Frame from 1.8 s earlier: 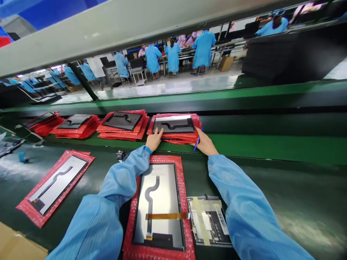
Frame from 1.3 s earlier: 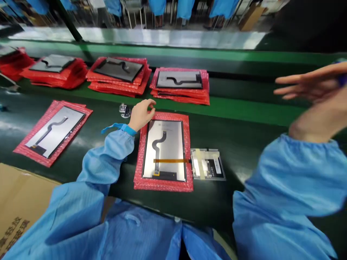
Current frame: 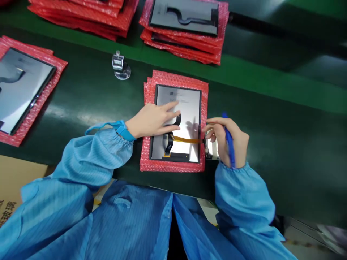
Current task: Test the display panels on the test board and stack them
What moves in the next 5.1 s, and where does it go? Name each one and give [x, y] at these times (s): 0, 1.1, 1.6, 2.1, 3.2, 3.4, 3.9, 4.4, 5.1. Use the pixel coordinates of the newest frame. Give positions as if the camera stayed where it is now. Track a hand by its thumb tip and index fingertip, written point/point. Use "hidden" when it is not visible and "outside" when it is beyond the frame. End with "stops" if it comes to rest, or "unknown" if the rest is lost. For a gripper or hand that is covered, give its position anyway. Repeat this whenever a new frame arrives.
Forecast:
display panel with black flex cable: [176, 124] [179, 137] [179, 133] [180, 129] [187, 122] stops
blue marker pen: [229, 141] hidden hidden hidden [233, 142] [235, 143] [244, 153] [239, 154] [244, 154]
blue pen cap: hidden hidden [165, 124] hidden hidden hidden [176, 127] stops
left hand: [176, 129]/[179, 115] [199, 134]/[196, 135] [195, 111]/[195, 121] [193, 112]/[188, 118] [193, 118]/[184, 125] [200, 126]/[189, 132] [202, 133]/[193, 137] [197, 132]/[191, 138] [200, 131]/[195, 136]

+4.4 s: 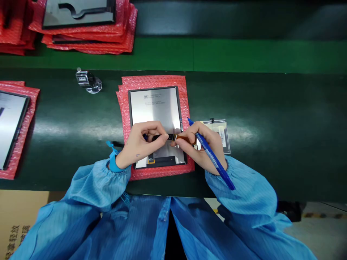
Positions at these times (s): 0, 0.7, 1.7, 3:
blue marker pen: [211, 154] [216, 152] [213, 152] [180, 178]
left hand: [170, 135]/[165, 143] [172, 134]/[169, 139] [168, 137]/[167, 143] [136, 111]/[126, 117]
right hand: [174, 139]/[192, 144] [175, 138]/[194, 143] [175, 139]/[193, 144] [169, 162]/[165, 160]

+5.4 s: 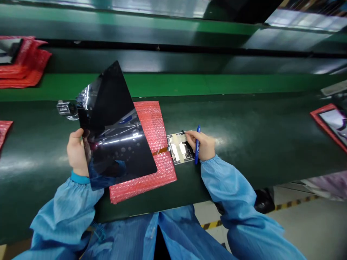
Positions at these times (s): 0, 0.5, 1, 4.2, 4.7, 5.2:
display panel with black flex cable: [115, 130] [126, 135] [141, 141] hidden [152, 148] [154, 149]
blue marker pen: [197, 145] [194, 145] [188, 147] [176, 113] [182, 106] [181, 104]
clear protective film: [115, 130] [126, 135] [141, 141] [108, 122] [106, 125] [104, 122]
right hand: [188, 134]/[185, 134] [187, 134]/[184, 133] [166, 133]/[160, 119] [156, 124]/[157, 84] [166, 98]/[162, 88] [167, 95]/[161, 90]

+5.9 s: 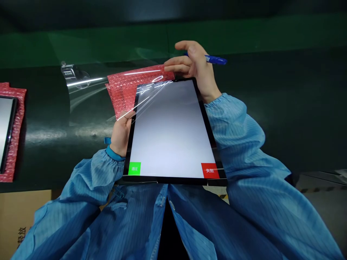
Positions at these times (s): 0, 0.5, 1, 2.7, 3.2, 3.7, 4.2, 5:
display panel with black flex cable: [170, 130] [172, 129] [166, 119] [152, 115] [154, 129] [157, 151] [134, 161] [149, 122]
blue marker pen: [209, 58] [227, 49] [247, 34] [216, 119] [219, 118] [217, 98] [219, 86] [198, 131]
clear protective film: [114, 83] [115, 86] [178, 125] [152, 115] hidden hidden hidden hidden
left hand: [138, 111]/[144, 104] [134, 114]/[138, 109] [133, 114]/[133, 116] [118, 111]/[126, 112] unknown
right hand: [186, 47]/[177, 47] [202, 33]/[191, 29] outside/[214, 24] [208, 108]/[204, 108] [211, 107]/[206, 108] [184, 99]/[180, 100] [184, 82]/[177, 61] [179, 122]/[187, 122]

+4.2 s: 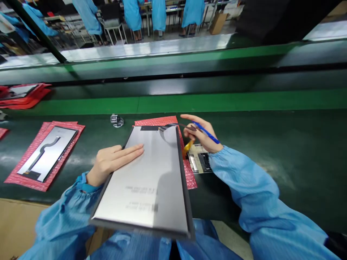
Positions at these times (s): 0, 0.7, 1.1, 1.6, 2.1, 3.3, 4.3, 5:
display panel with black flex cable: [149, 173] [160, 151] [160, 151] [160, 152] [133, 158] [95, 167] stops
red bubble wrap sleeve: [165, 148] [165, 148] [165, 148] [165, 148] [136, 156] [98, 165] stops
blue marker pen: [205, 132] [195, 161] [190, 163] [201, 157] [200, 157] [180, 170] [183, 160] [181, 166]
left hand: [130, 158]/[146, 150] [171, 155]/[178, 148] [173, 156]/[172, 159] [137, 147]/[135, 153] [116, 154]/[117, 156] [145, 166]/[149, 161] [164, 136]/[161, 141] [152, 136]/[158, 146]
right hand: [183, 129]/[179, 118] [181, 153]/[187, 154] [179, 155]/[184, 157] [185, 149]/[192, 149] [184, 150]/[191, 151] [158, 162]/[168, 171] [171, 164]/[174, 160] [170, 172]/[175, 165]

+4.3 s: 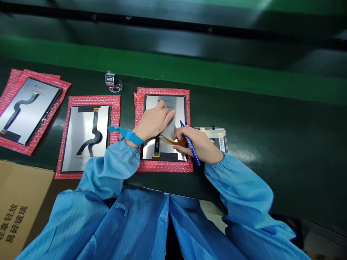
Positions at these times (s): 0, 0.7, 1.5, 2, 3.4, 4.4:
blue marker pen: [190, 143] [187, 149] [204, 154] [212, 146] [215, 150] [216, 153]
blue pen cap: hidden [153, 126] [153, 124] [159, 129] hidden hidden
left hand: [174, 112]/[167, 117] [161, 109]/[165, 124] [167, 117]/[155, 125] [183, 130]/[182, 139] [185, 138]/[184, 143] [187, 149]/[185, 155]
right hand: [175, 145]/[180, 141] [173, 154]/[181, 147] [192, 153]/[197, 149] [191, 134]/[203, 139] [187, 141]/[204, 144] [189, 146]/[204, 150]

